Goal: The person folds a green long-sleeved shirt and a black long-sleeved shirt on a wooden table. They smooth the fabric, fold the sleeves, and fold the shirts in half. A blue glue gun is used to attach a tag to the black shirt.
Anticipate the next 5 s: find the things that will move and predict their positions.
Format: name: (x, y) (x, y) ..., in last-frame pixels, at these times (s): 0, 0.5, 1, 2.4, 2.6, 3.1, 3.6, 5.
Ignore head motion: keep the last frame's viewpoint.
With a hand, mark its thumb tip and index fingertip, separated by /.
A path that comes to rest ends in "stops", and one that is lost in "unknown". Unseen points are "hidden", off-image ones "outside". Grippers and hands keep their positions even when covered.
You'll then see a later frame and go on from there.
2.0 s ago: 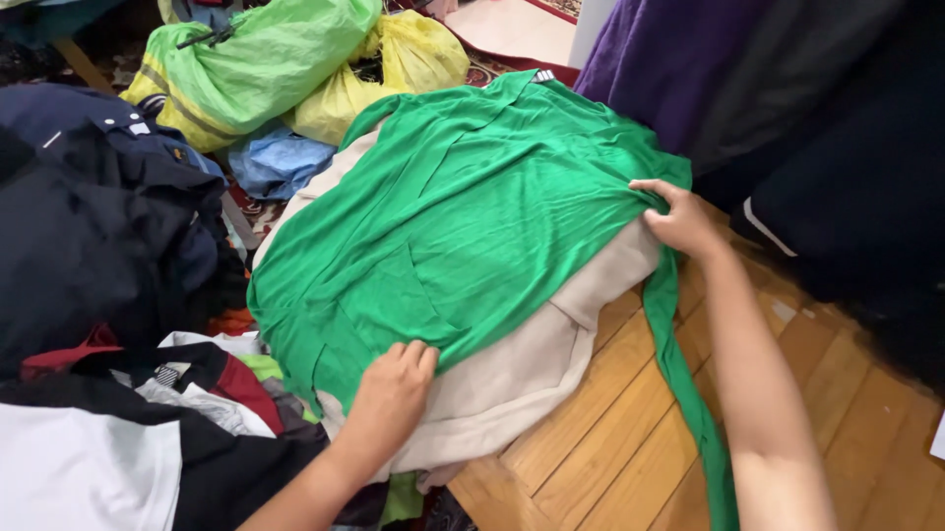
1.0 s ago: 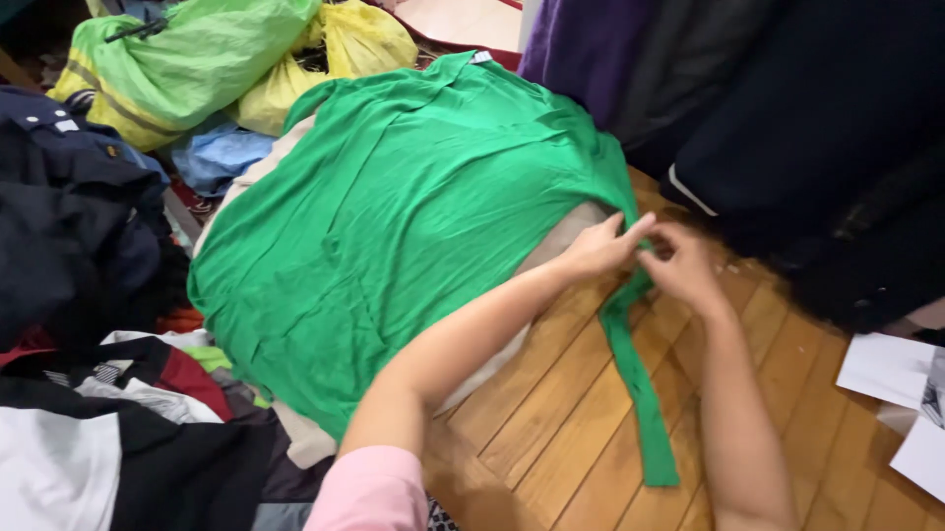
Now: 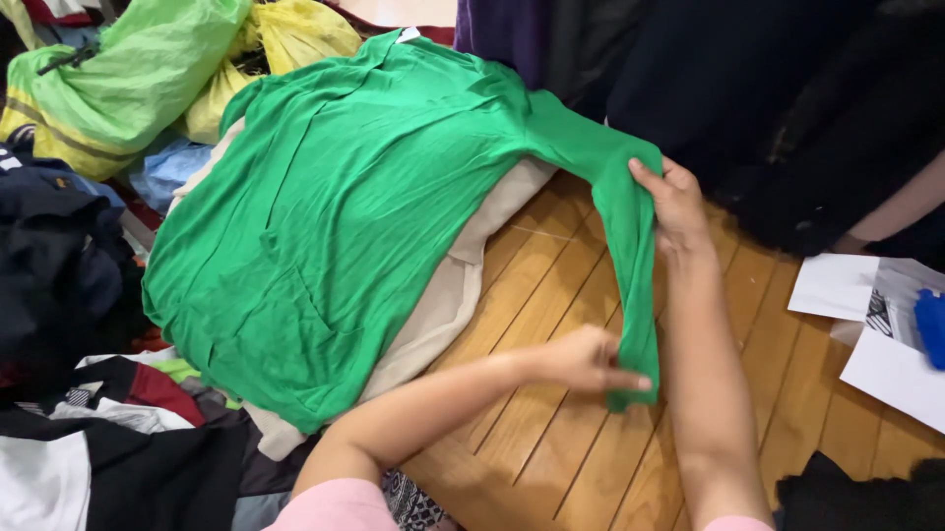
green long-sleeved shirt: (347, 214) (348, 218) (340, 213) (352, 232) (354, 232) (361, 234) (344, 212) (314, 199)
left hand: (638, 384)/(622, 383) (588, 370)/(591, 349) (646, 291)/(627, 288) (214, 216)/(223, 226) (203, 213)/(216, 221) (205, 208)/(196, 221) (204, 205)/(208, 175) (455, 106)/(444, 106)
right hand: (629, 164)/(630, 153) (632, 180)/(644, 152) (641, 209)/(628, 147) (487, 139)/(481, 118) (504, 137)/(499, 123) (517, 123)/(522, 115) (524, 160)/(519, 136) (668, 212)/(668, 212)

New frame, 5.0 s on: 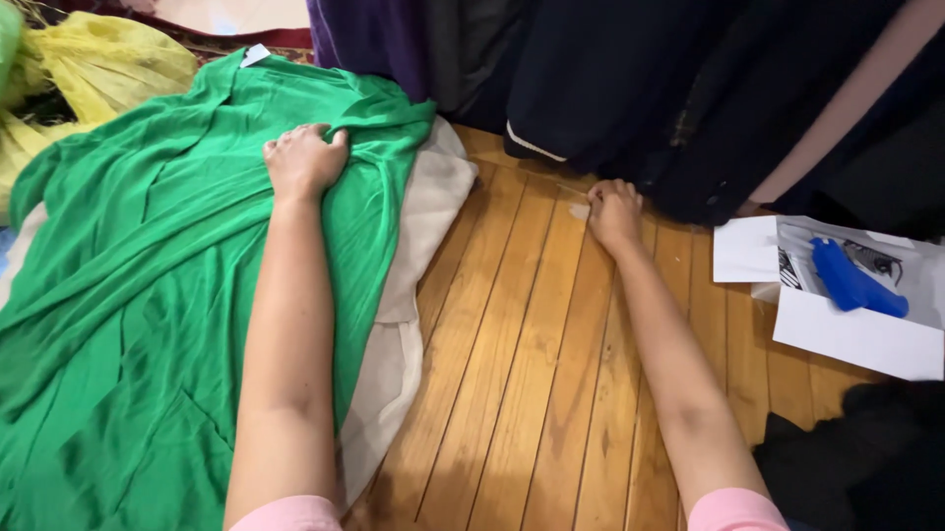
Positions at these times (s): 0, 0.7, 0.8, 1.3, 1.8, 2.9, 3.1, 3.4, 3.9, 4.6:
green long-sleeved shirt: (192, 280) (208, 263) (207, 265) (261, 276) stops
black long-sleeved shirt: (879, 465) (879, 465) (879, 465) (879, 465) (879, 465) outside outside outside outside (768, 425)
left hand: (344, 132)/(330, 132) (346, 128)/(336, 130) (346, 128)/(336, 129) (376, 141)/(369, 126) (492, 310)/(481, 260) outside (904, 364)/(906, 362) (905, 371)/(913, 373) (782, 382)/(779, 378) (594, 289)/(598, 283)
right hand: (591, 200)/(591, 200) (589, 210)/(591, 202) (590, 210)/(592, 202) (607, 225)/(600, 214) (598, 311)/(603, 281) outside outside outside outside (771, 371)/(764, 368)

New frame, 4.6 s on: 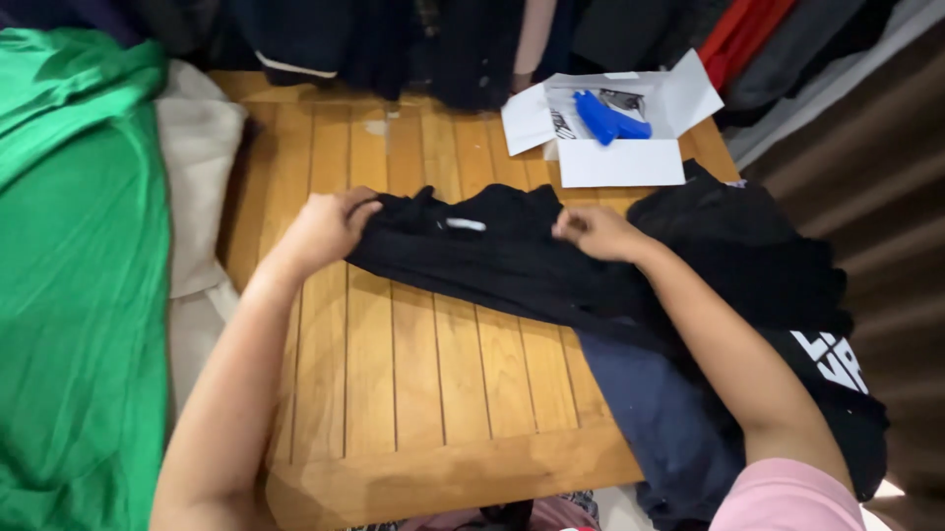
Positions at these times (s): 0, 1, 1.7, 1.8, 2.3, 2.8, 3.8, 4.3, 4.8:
black long-sleeved shirt: (532, 265) (336, 285) (334, 236) (310, 218) (72, 230) (106, 233) (406, 300) (379, 300) (374, 288)
left hand: (376, 205)/(381, 199) (166, 240)/(124, 213) (100, 161)/(107, 157) (43, 133)/(49, 123) unknown
right hand: (558, 227)/(555, 228) (350, 209)/(356, 197) (443, 43)/(451, 58) (444, 30)/(454, 45) (186, 21)/(193, 22) (236, 22)/(252, 24) (471, 210)/(469, 202) (374, 253)/(366, 241) (443, 157)/(436, 150)

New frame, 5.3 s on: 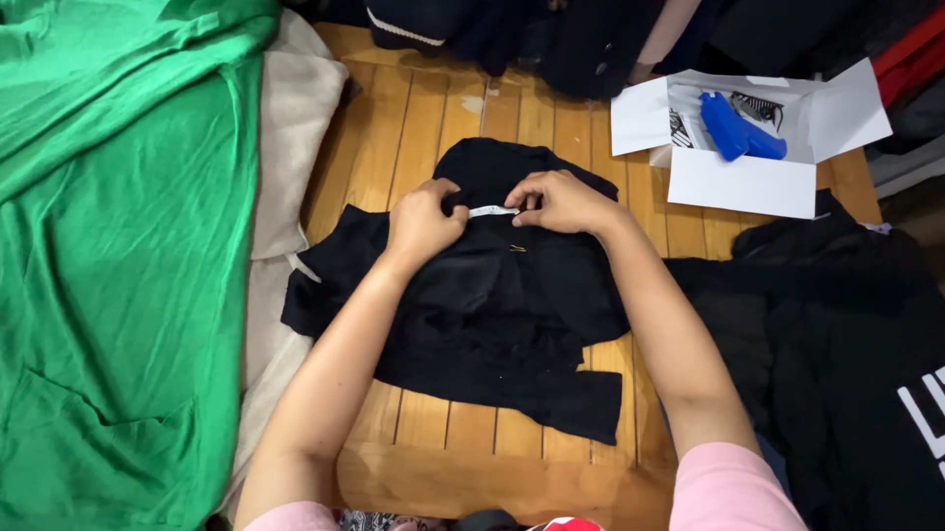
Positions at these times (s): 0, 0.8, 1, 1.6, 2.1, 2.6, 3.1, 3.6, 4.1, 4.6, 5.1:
black long-sleeved shirt: (480, 288) (479, 286) (475, 286) (479, 276) (480, 289) (495, 275) (496, 255) (485, 244) stops
left hand: (464, 208)/(458, 193) (415, 184)/(420, 152) (397, 187)/(408, 150) (383, 136)/(392, 132) (342, 153)/(352, 139) (416, 183)/(415, 156) (368, 126)/(362, 117) (409, 127)/(392, 80) (418, 192)/(380, 197) (367, 113)/(366, 119) (405, 163)/(373, 150)
right hand: (515, 224)/(513, 209) (543, 156)/(531, 147) (572, 144)/(562, 136) (573, 127)/(573, 108) (554, 191)/(550, 184) (645, 116)/(655, 103) (678, 145)/(674, 127) (583, 139)/(588, 93) (589, 184)/(617, 180) (621, 104)/(621, 99) (544, 171)/(543, 157)

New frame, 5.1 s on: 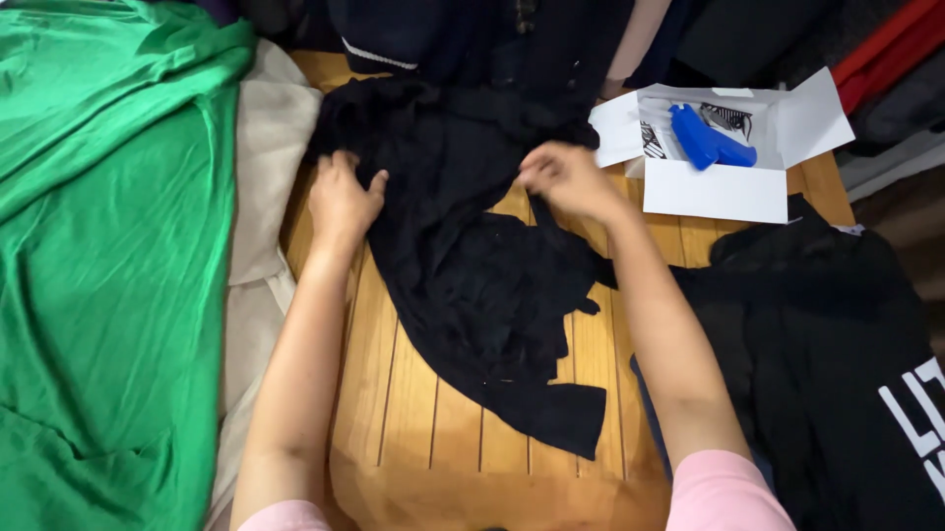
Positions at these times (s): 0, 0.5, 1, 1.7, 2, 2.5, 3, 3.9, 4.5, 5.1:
black long-sleeved shirt: (465, 258) (479, 251) (489, 265) (475, 234) (481, 240) (495, 308) (491, 298) (483, 298) (487, 325) (503, 320)
left hand: (388, 180)/(357, 169) (410, 241)/(400, 240) (400, 225)/(376, 227) (379, 190)/(362, 173) (463, 355)/(456, 314) (394, 452)/(396, 438) (558, 352)/(541, 303) (446, 330)/(459, 274) (574, 456)/(640, 388) (483, 349)/(490, 251)
right hand: (522, 183)/(521, 170) (561, 261)/(580, 263) (581, 250)/(598, 262) (598, 209)/(609, 190) (571, 294)/(567, 262) (625, 417)/(625, 405) (571, 290)/(563, 274) (480, 387)/(495, 326) (638, 390)/(609, 360) (723, 369)/(698, 317)

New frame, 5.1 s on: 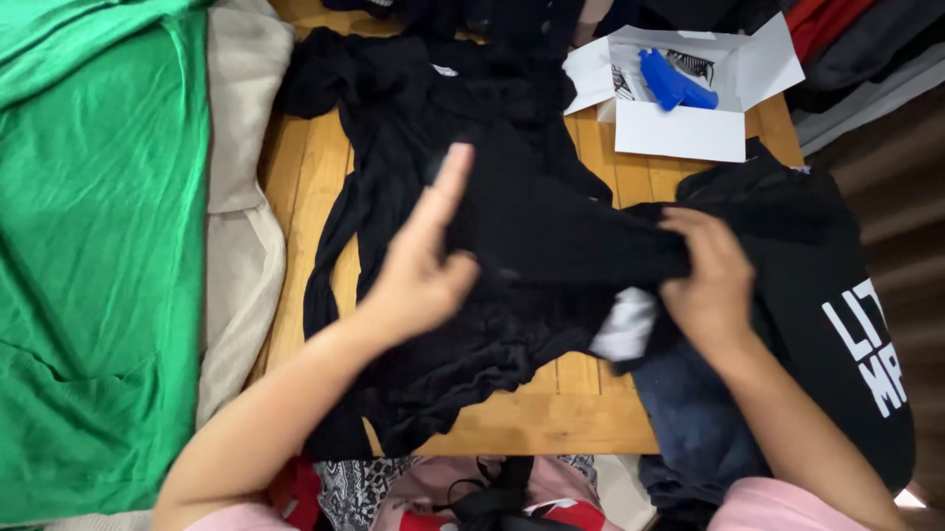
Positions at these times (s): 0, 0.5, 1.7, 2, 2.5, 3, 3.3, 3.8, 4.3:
black long-sleeved shirt: (480, 236) (489, 249) (466, 258) (464, 277) (473, 275) (474, 257) (470, 270) (469, 299) (469, 287)
left hand: (462, 259)/(467, 154) (430, 333)/(464, 306) (381, 284)/(375, 275) (410, 293)/(390, 289) (408, 115)/(382, 87) (412, 92)/(396, 58) (419, 130)/(396, 100) (407, 202)/(382, 165) (443, 177)/(445, 181)
right hand: (683, 281)/(661, 229) (745, 382)/(723, 346) (561, 310)/(558, 307) (543, 310)/(547, 306) (536, 152)/(548, 143) (509, 108)/(512, 88) (503, 142)/(513, 118) (527, 216)/(546, 184) (492, 178)/(485, 176)

